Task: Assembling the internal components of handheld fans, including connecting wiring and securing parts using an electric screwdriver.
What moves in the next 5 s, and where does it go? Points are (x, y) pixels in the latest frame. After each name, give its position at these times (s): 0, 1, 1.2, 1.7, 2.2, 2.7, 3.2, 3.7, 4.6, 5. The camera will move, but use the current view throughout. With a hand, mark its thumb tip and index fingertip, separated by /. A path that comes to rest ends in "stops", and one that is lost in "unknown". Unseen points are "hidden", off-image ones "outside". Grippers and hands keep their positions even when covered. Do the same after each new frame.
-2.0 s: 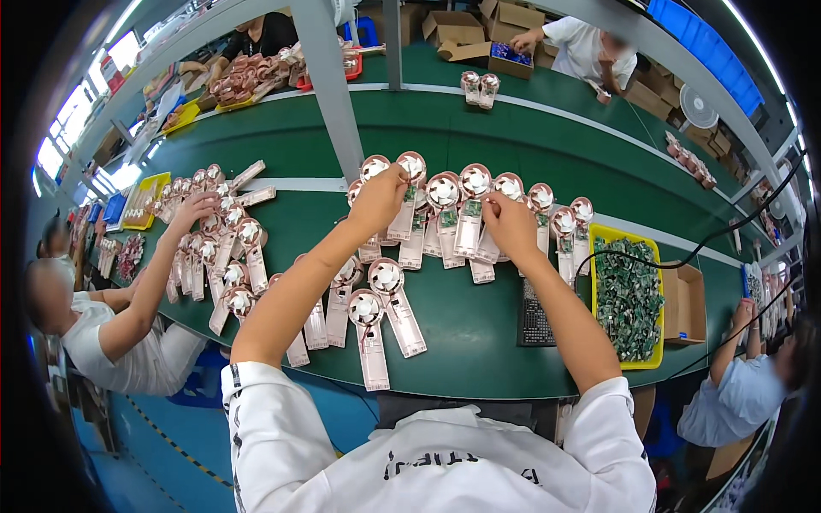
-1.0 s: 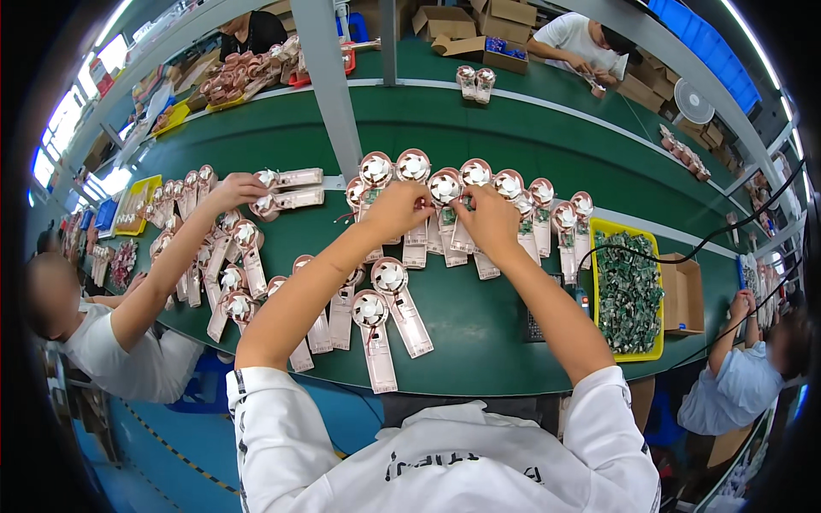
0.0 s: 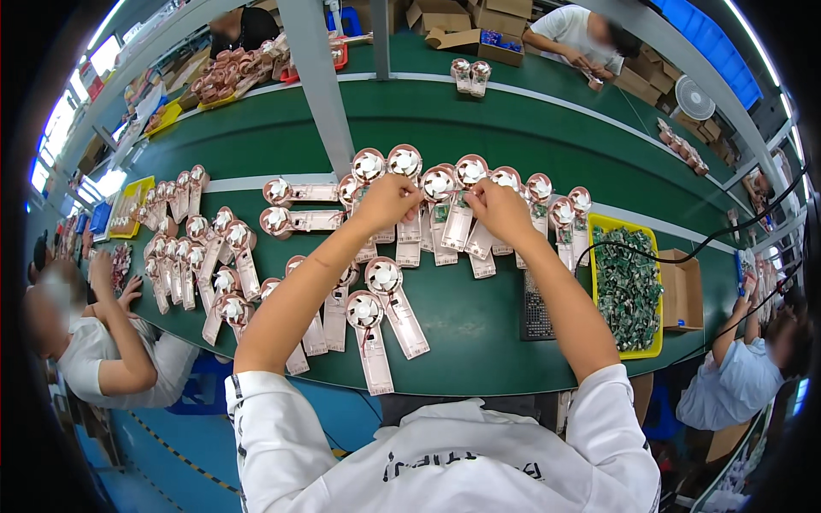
pair of pink fan housings: (405, 195) (407, 193) (405, 192) (405, 192) (406, 194) (406, 195) (406, 176) (438, 92) (434, 77) (438, 79)
pair of pink fan housings: (472, 209) (469, 203) (472, 202) (473, 200) (473, 203) (475, 204) (489, 175) (524, 109) (511, 92) (515, 88)
left hand: (421, 195)/(416, 202) (426, 195)/(423, 200) (424, 195)/(422, 200) (421, 185)/(417, 190) (418, 189)/(417, 193) (418, 188)/(417, 194) (420, 165)/(415, 168) (435, 82)/(433, 83) (426, 71)/(421, 70) (451, 88)/(427, 70)
right hand: (469, 198)/(480, 197) (452, 194)/(463, 188) (456, 191)/(464, 186) (474, 175)/(483, 178) (479, 177)/(487, 179) (489, 179)/(492, 184) (498, 148)/(503, 149) (530, 88)/(535, 90) (510, 81)/(523, 75) (500, 98)/(522, 97)

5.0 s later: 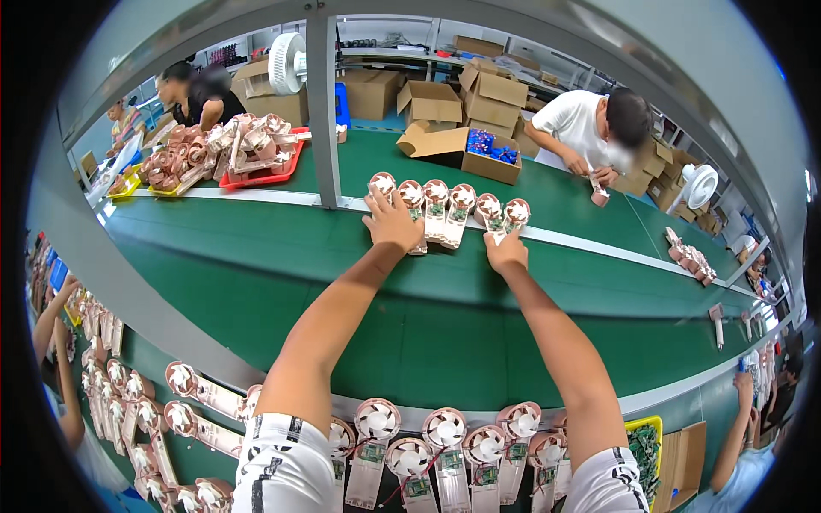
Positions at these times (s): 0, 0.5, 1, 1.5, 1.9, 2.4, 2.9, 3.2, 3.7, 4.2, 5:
bunch of three pink fan housings: (539, 459) (539, 459) (539, 459) (539, 459) (538, 453) (540, 461) (532, 460) (524, 449) (515, 441) (515, 442) (525, 438)
left hand: (417, 222)/(387, 194) (412, 220)/(386, 193) (465, 355)/(463, 335) (457, 475)/(468, 448) (495, 433)/(504, 423) (506, 439)/(517, 427) (510, 433)/(515, 424) (519, 421)/(520, 408) (515, 412)/(514, 399) (516, 416)/(519, 407) (519, 412)/(524, 406)
right hand: (481, 236)/(509, 231) (482, 226)/(500, 218) (506, 291)/(512, 287) (562, 442)/(570, 415) (556, 448)/(557, 438) (531, 462)/(544, 447) (524, 449)/(534, 441) (528, 422)/(531, 417) (509, 422)/(520, 407) (510, 418)/(522, 406) (556, 413)/(564, 396)

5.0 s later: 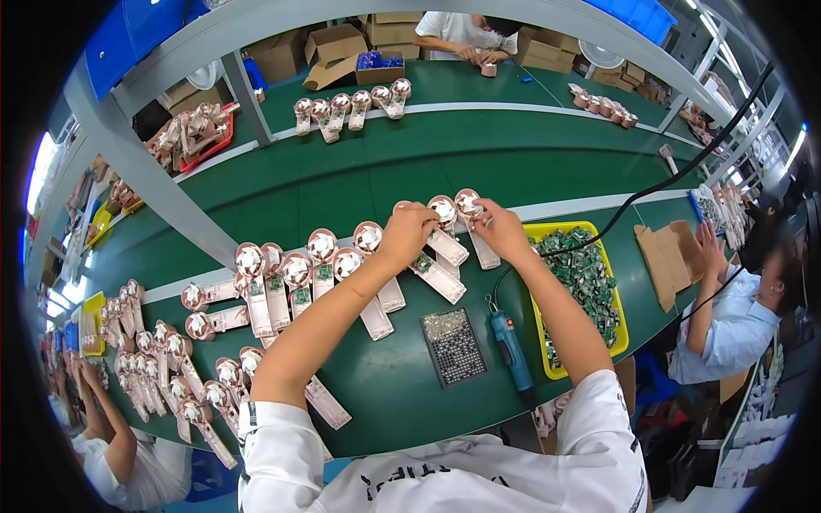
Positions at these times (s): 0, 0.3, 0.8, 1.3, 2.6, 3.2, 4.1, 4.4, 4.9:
bunch of three pink fan housings: (445, 241) (445, 244) (439, 256) (435, 257) (448, 135) (436, 97) (425, 89) stops
left hand: (435, 223)/(437, 218) (438, 226)/(439, 221) (446, 231)/(446, 228) (436, 217)/(433, 211) (397, 384)/(398, 375) (435, 435)/(432, 425) (409, 395)/(409, 389) (397, 376)/(386, 359) (361, 302)/(340, 289)
right hand: (474, 225)/(477, 210) (467, 229)/(465, 223) (443, 241)/(445, 229) (444, 234)/(445, 226) (467, 126)/(472, 121) (450, 91)/(452, 89) (446, 109)/(455, 99) (398, 195)/(392, 177) (397, 256)/(401, 253)

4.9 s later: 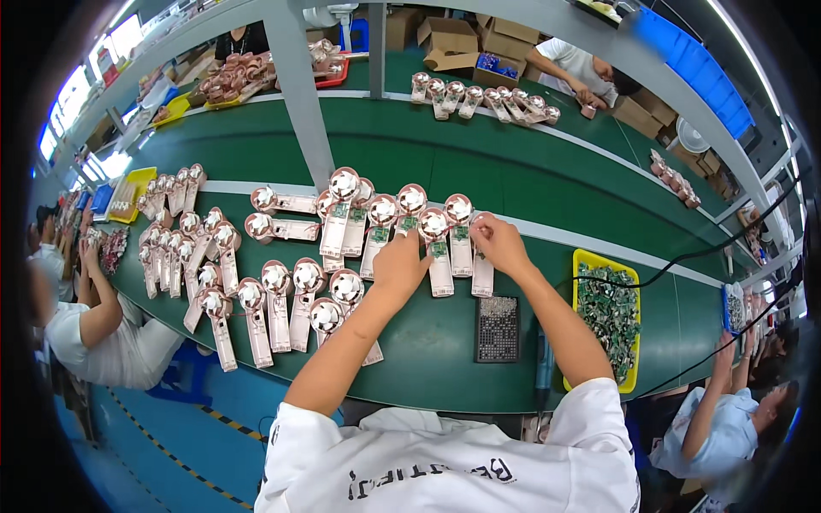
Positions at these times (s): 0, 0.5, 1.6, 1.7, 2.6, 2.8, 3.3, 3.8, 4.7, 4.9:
bunch of three pink fan housings: (460, 245) (460, 243) (460, 241) (459, 242) (512, 175) (545, 143) (556, 122) stops
left hand: (427, 260)/(412, 242) (418, 249)/(422, 242) (446, 228)/(448, 212) (444, 230)/(443, 209) (421, 338)/(424, 328) (419, 357)/(424, 351) (417, 417)/(416, 411) (414, 408)/(414, 399) (428, 375)/(427, 363) (430, 355)/(430, 345)
right hand: (473, 234)/(476, 233) (442, 242)/(456, 228) (453, 229)/(453, 220) (451, 236)/(451, 227) (518, 169)/(519, 169) (557, 141)/(560, 144) (575, 125)/(574, 127) (565, 135)/(582, 135) (583, 137)/(601, 143) (524, 126)/(537, 120)

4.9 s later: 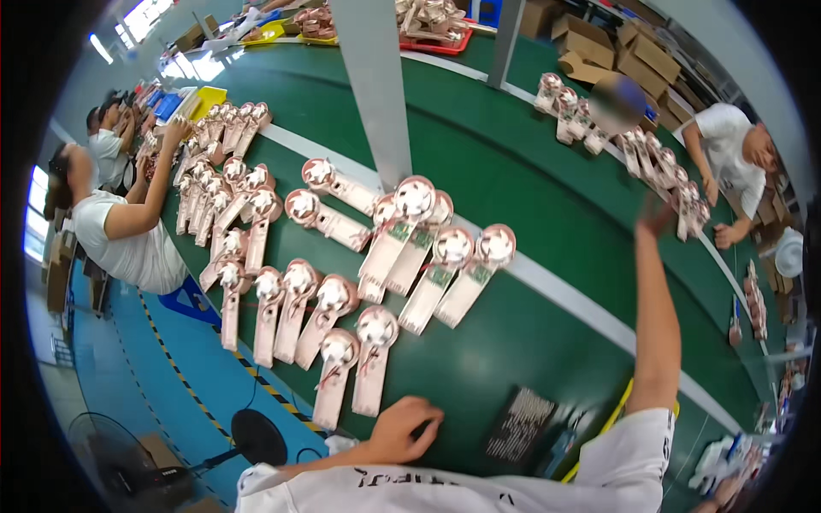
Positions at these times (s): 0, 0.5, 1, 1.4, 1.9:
pink fan housing with circuit board: (477, 272) (477, 275) (475, 276) (498, 279) (506, 292)
left hand: (435, 423)/(440, 414) (405, 242)/(398, 199) (410, 227)/(418, 211) (417, 232)/(409, 206) (412, 228)/(413, 203)
right hand: (648, 188)/(664, 188) (474, 273)/(483, 247) (465, 265)/(472, 246) (489, 268)/(491, 260) (481, 295)/(500, 280)

